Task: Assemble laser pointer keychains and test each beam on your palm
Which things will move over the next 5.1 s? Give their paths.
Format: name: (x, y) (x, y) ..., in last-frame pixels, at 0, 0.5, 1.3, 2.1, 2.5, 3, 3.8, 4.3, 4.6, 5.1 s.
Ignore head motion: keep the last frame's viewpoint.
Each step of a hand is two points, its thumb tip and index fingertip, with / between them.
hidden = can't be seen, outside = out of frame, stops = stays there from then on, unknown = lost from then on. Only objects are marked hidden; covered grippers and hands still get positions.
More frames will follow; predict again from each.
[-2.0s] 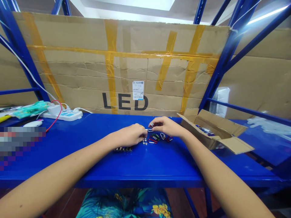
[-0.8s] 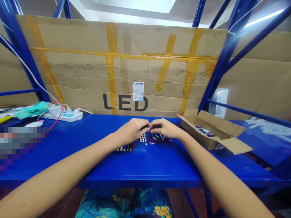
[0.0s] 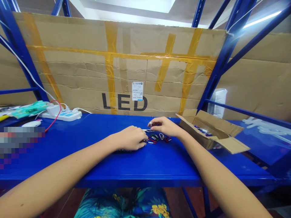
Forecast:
left hand: (144, 143)/(143, 144) (141, 150)/(142, 150) (149, 127)/(150, 128) (135, 136)/(135, 137) (133, 134)/(131, 135) (145, 125)/(147, 126) (144, 126)/(144, 128) (144, 127)/(144, 129) stops

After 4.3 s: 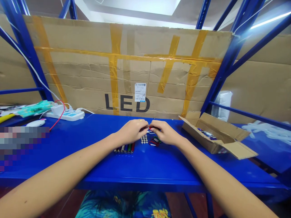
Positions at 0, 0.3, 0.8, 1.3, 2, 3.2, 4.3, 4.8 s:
red laser pointer barrel: (151, 128) (151, 129) (152, 129) (141, 111) (130, 115) (141, 121) (143, 124) (147, 122)
red laser pointer head: (148, 128) (148, 128) (148, 129) (135, 111) hidden hidden hidden (142, 120)
end cap with carabiner clip: hidden hidden hidden hidden (153, 136) (150, 121) (149, 125) (151, 123)
left hand: (147, 129)/(147, 131) (147, 129)/(148, 130) (147, 130)/(147, 132) (135, 109)/(130, 113) (134, 112)/(133, 114) (147, 121)/(146, 124) (147, 125)/(146, 126) (147, 122)/(146, 121)
right hand: (152, 128)/(150, 132) (150, 133)/(150, 131) (150, 133)/(150, 132) (154, 137)/(155, 139) (156, 138)/(155, 138) (151, 122)/(151, 121) (155, 126)/(149, 126) (153, 124)/(151, 127)

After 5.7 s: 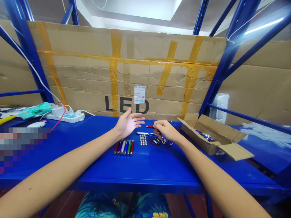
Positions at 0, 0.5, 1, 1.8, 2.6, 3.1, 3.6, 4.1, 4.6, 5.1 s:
red laser pointer barrel: (152, 127) (152, 127) (153, 126) (152, 126) (153, 127) (155, 126) (155, 126) (150, 125) (146, 125) (146, 126)
left hand: (132, 107)/(143, 115) (133, 107)/(144, 116) (133, 107)/(144, 117) (133, 107)/(144, 117) (133, 108)/(145, 118) (134, 108)/(145, 118) (134, 109)/(145, 119) (148, 122)/(148, 124) (145, 121)/(144, 123) (141, 125)/(142, 126)
right hand: (153, 126)/(158, 131) (154, 127)/(158, 131) (155, 125)/(160, 130) (155, 125)/(160, 131) (155, 125)/(161, 130) (158, 125)/(164, 129) (158, 125)/(164, 129) (152, 125)/(159, 130) (151, 127)/(152, 123) (153, 127)/(152, 126)

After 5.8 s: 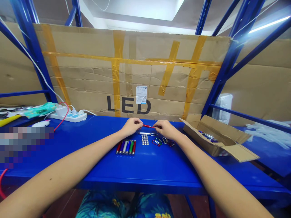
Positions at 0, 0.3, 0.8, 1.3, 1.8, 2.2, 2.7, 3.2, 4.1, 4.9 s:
red laser pointer barrel: (147, 126) (147, 130) (147, 132) stops
red laser pointer barrel: (134, 147) (134, 147) (134, 147) (134, 147) (134, 147) (139, 154) (149, 158) (158, 136) (154, 130) (156, 128)
red laser pointer head: (144, 125) (144, 129) hidden hidden hidden (140, 132) hidden hidden hidden hidden
end cap with carabiner clip: (153, 127) (153, 132) (152, 133) (152, 133) (153, 133) (153, 134) (153, 134) hidden hidden hidden
left hand: (144, 125)/(143, 126) (144, 128)/(144, 128) (143, 130)/(144, 131) (144, 132)/(145, 132) (135, 137)/(135, 138) (137, 138)/(134, 138) (141, 136)/(142, 137) (144, 143)/(144, 145) (139, 141)/(140, 143) (139, 141)/(139, 143)
right hand: (156, 127)/(152, 128) (156, 130)/(154, 132) (156, 132)/(155, 134) (154, 133)/(153, 134) (144, 142)/(136, 144) (145, 150)/(138, 157) (158, 160)/(155, 157) (161, 141)/(159, 139) (157, 135)/(152, 130) (157, 133)/(156, 131)

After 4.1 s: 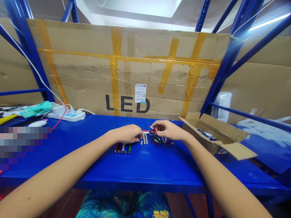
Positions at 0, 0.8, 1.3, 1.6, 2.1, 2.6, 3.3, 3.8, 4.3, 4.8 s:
left hand: (138, 140)/(139, 142) (138, 140)/(138, 142) (136, 146)/(136, 143) (137, 143)/(137, 142) (148, 127)/(149, 127) (148, 129)/(151, 128) (141, 140)/(142, 143) (140, 140)/(139, 144) (139, 140)/(139, 141) (150, 130)/(153, 130)

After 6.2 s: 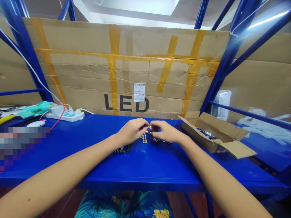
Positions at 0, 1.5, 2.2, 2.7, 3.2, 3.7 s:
left hand: (147, 127)/(148, 127) (138, 128)/(142, 127) (145, 124)/(147, 120) (145, 126)/(145, 128) (146, 127)/(146, 128) (147, 127)/(147, 129)
right hand: (155, 133)/(152, 132) (153, 129)/(151, 128) (151, 129)/(147, 123) (153, 126)/(150, 127) (151, 129)/(150, 127) (149, 127)/(151, 130)

